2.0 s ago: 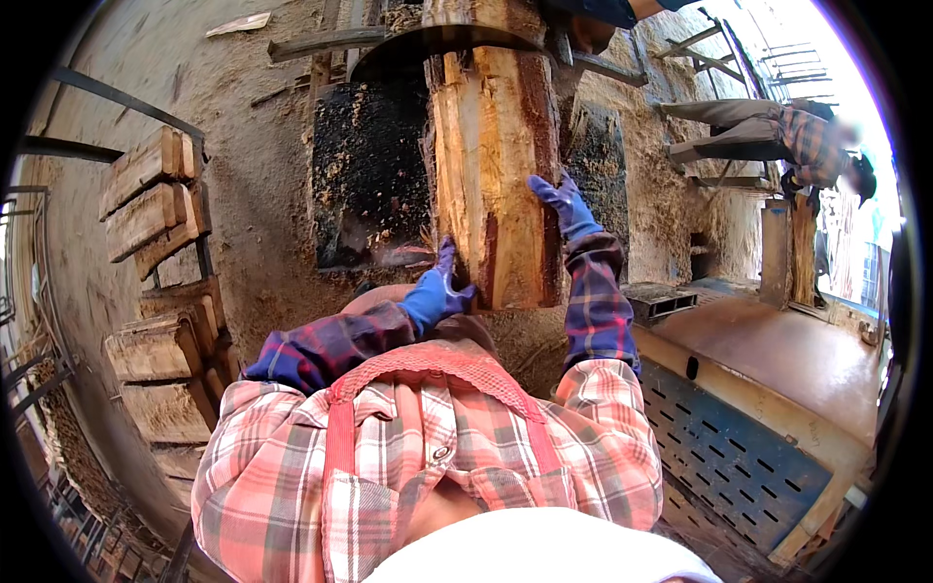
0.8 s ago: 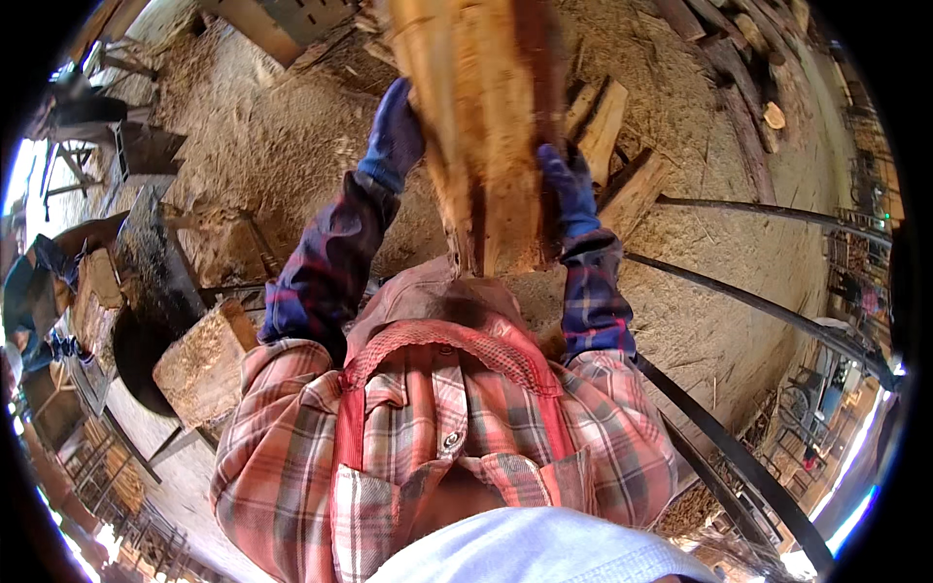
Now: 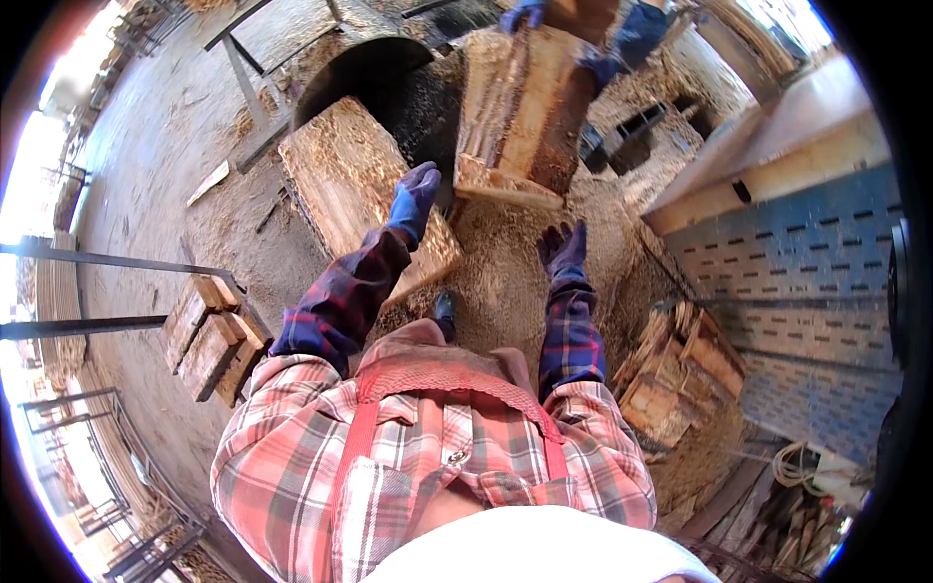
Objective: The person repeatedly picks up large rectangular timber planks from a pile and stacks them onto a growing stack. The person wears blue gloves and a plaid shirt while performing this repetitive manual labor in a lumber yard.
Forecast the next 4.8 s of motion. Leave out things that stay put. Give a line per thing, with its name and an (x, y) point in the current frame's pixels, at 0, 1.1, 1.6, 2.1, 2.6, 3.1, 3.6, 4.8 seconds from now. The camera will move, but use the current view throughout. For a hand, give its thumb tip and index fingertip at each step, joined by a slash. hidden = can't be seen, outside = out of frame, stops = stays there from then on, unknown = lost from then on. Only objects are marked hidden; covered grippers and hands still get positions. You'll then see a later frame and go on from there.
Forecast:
wide sawdust-covered plank: (364, 197) (346, 183) (358, 245) (317, 311) (205, 366) (197, 402) stops
narrow curved wood slab: hidden hidden hidden hidden hidden hidden (463, 32) (424, 52)
left hand: (436, 171)/(438, 169) (278, 264)/(286, 264) (320, 314)/(320, 293) (271, 373)/(279, 354) (196, 431)/(202, 411) (191, 395)/(204, 378) (311, 235)/(331, 234) (420, 213)/(426, 222)
right hand: (582, 225)/(561, 226) (402, 149)/(397, 158) (415, 213)/(410, 213) (295, 286)/(303, 290) (126, 337)/(140, 350) (256, 396)/(268, 398) (458, 173)/(450, 176) (440, 82)/(486, 73)

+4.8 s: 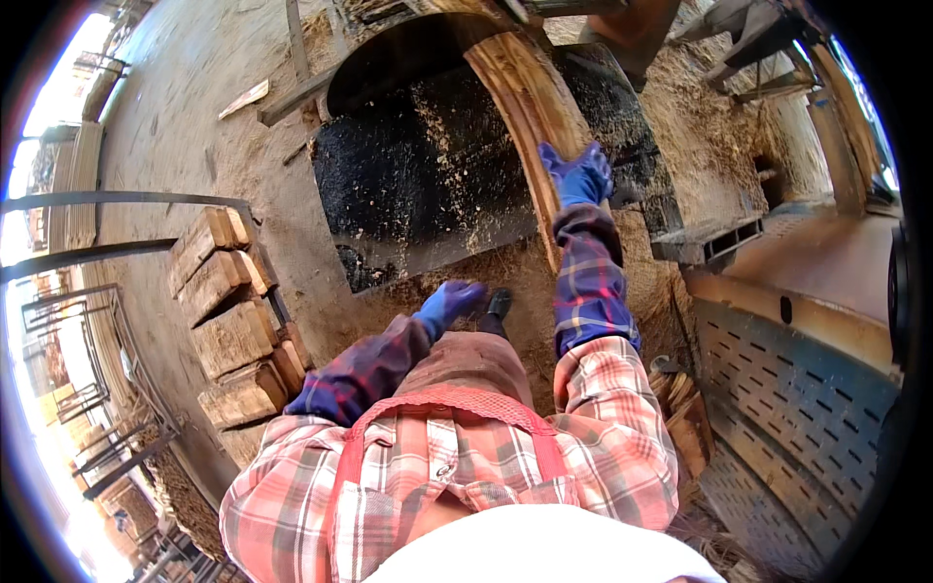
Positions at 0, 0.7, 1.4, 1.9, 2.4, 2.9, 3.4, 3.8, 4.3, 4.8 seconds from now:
narrow curved wood slab: (534, 124) (510, 404) hidden hidden hidden hidden hidden hidden hidden hidden
rough golden wood slab: hidden hidden (639, 48) (639, 48) (564, 421) outside hidden hidden hidden hidden
left hand: (478, 289)/(483, 293) (491, 291)/(511, 307) (513, 336)/(512, 337) (499, 221)/(505, 221) (550, 260)/(565, 274) (599, 561)/(598, 557) (552, 373)/(549, 370) (448, 281)/(456, 281) (426, 254)/(403, 226) (421, 243)/(403, 238)
right hand: (545, 147)/(601, 146) (493, 401)/(510, 397) (593, 437)/(580, 444) (615, 214)/(623, 213) (523, 448)/(557, 428) (483, 567)/(491, 566) (528, 431)/(534, 424) (544, 355)/(546, 352) (543, 324)/(550, 321) (540, 294)/(545, 291)

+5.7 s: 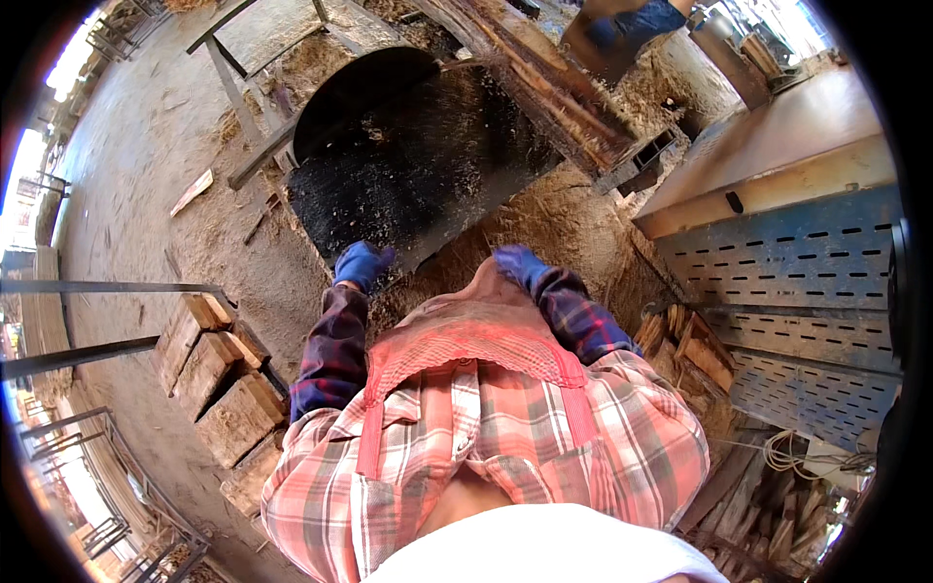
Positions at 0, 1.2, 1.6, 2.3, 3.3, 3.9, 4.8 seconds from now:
small thin wood offcut: hidden (517, 5) (452, 32) (366, 242) hidden (241, 262) (241, 262)
dark-streaked bark slab: (542, 85) (542, 85) (542, 85) (542, 85) (521, 58) (473, 91) (372, 192)
left hand: (394, 251)/(376, 261) (504, 181)/(499, 191) (514, 169)/(508, 179) (380, 252)/(380, 253) (581, 118)/(521, 120) (527, 152)/(465, 156) (415, 246)/(372, 250)
right hand: (493, 257)/(489, 254) (614, 77)/(610, 73) (492, 91)/(505, 84) (434, 248)/(438, 246) (557, 54)/(550, 72) (507, 82)/(502, 96) (397, 171)/(401, 178)

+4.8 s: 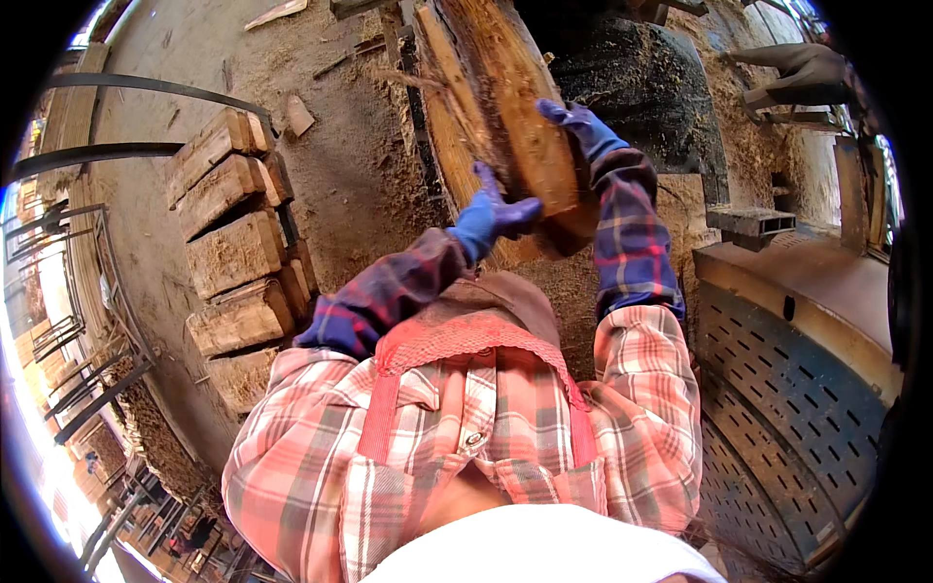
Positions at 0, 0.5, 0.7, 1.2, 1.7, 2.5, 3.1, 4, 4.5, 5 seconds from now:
dark-streaked bark slab: (507, 117) (621, 418) (596, 498) hidden hidden hidden hidden hidden hidden hidden
smooth pale plank: hidden (492, 91) (492, 91) (492, 91) (492, 91) (492, 91) (468, 108) (300, 290) hidden hidden
curved bark-edged plank: hidden hidden hidden hidden (704, 81) (660, 136) (492, 98) (304, 333) (256, 422) hidden
left hand: (532, 204)/(475, 174) (610, 322)/(611, 333) (629, 449)/(631, 443) (632, 296)/(631, 281) (578, 150)/(571, 144) (651, 131)/(614, 100) (445, 156)/(445, 146) (299, 354)/(312, 353) (390, 427)/(394, 418) (364, 265)/(372, 268)
right hand: (546, 112)/(539, 116) (597, 384)/(597, 371) (577, 478)/(583, 471) (547, 350)/(538, 349) (662, 224)/(645, 219) (695, 162)/(672, 142) (574, 151)/(561, 148) (302, 225)/(311, 220) (307, 372)/(296, 351) (430, 176)/(432, 177)

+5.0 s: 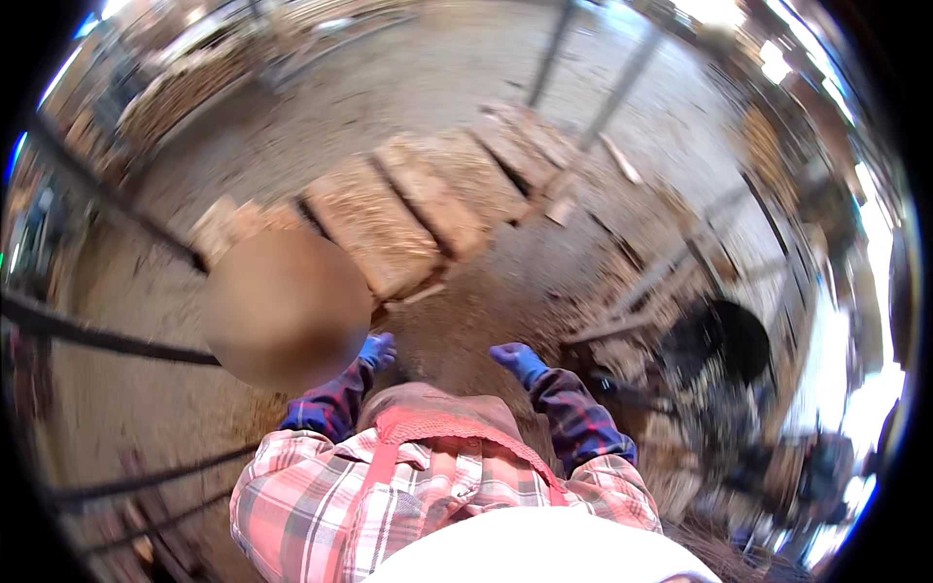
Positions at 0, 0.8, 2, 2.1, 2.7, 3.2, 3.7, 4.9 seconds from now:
long thick slab with bark sides: hidden (762, 440) (746, 455) (703, 494) outside outside stops
flat sawdust-covered plank: hidden hidden (789, 434) (789, 434) (789, 434) (760, 413) (702, 433) (359, 261)
left hand: (392, 338)/(392, 346) (667, 421)/(662, 419) (712, 427)/(702, 427) (713, 439)/(704, 452) (703, 494)/(701, 490) (719, 358)/(718, 349) (659, 423)/(653, 413) (546, 396)/(536, 399)
right hand: (493, 364)/(492, 365) (664, 503)/(655, 495) (719, 482)/(710, 473) (662, 524)/(652, 517) outside (712, 456)/(694, 448) (699, 473)/(686, 467) (619, 424)/(608, 426)

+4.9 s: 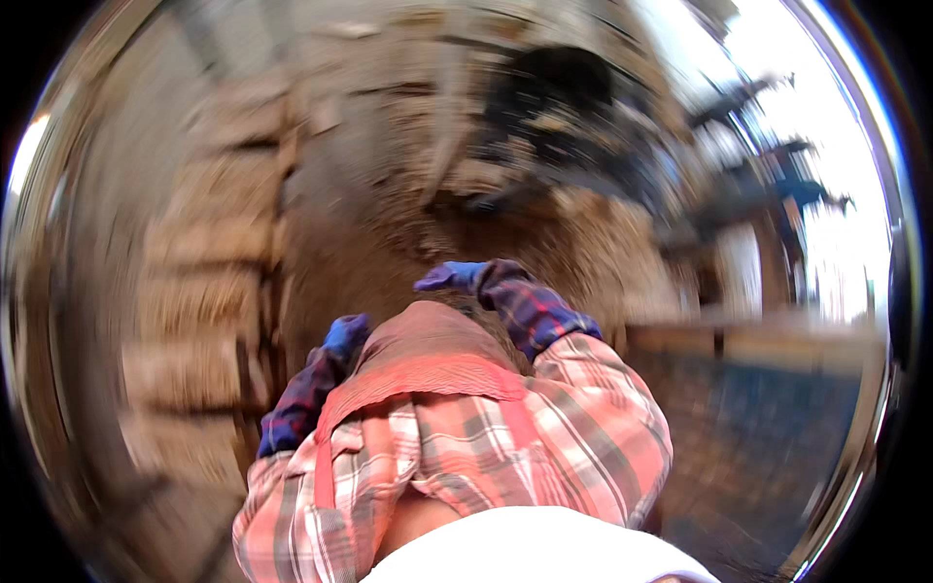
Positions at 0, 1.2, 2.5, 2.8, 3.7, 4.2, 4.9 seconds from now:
pale knotted plank: hidden (731, 154) (621, 151) (497, 147) (239, 63) hidden hidden
left hand: (365, 317)/(361, 327) (524, 224)/(512, 226) (578, 171)/(566, 168) (477, 179)/(455, 176) (366, 137)/(368, 147) (431, 238)/(429, 232) (535, 197)/(534, 200)
right hand: (423, 288)/(424, 291) (531, 289)/(518, 292) (616, 182)/(602, 183) (509, 192)/(504, 187) (467, 218)/(473, 217) (543, 336)/(540, 336) (575, 317)/(567, 320)

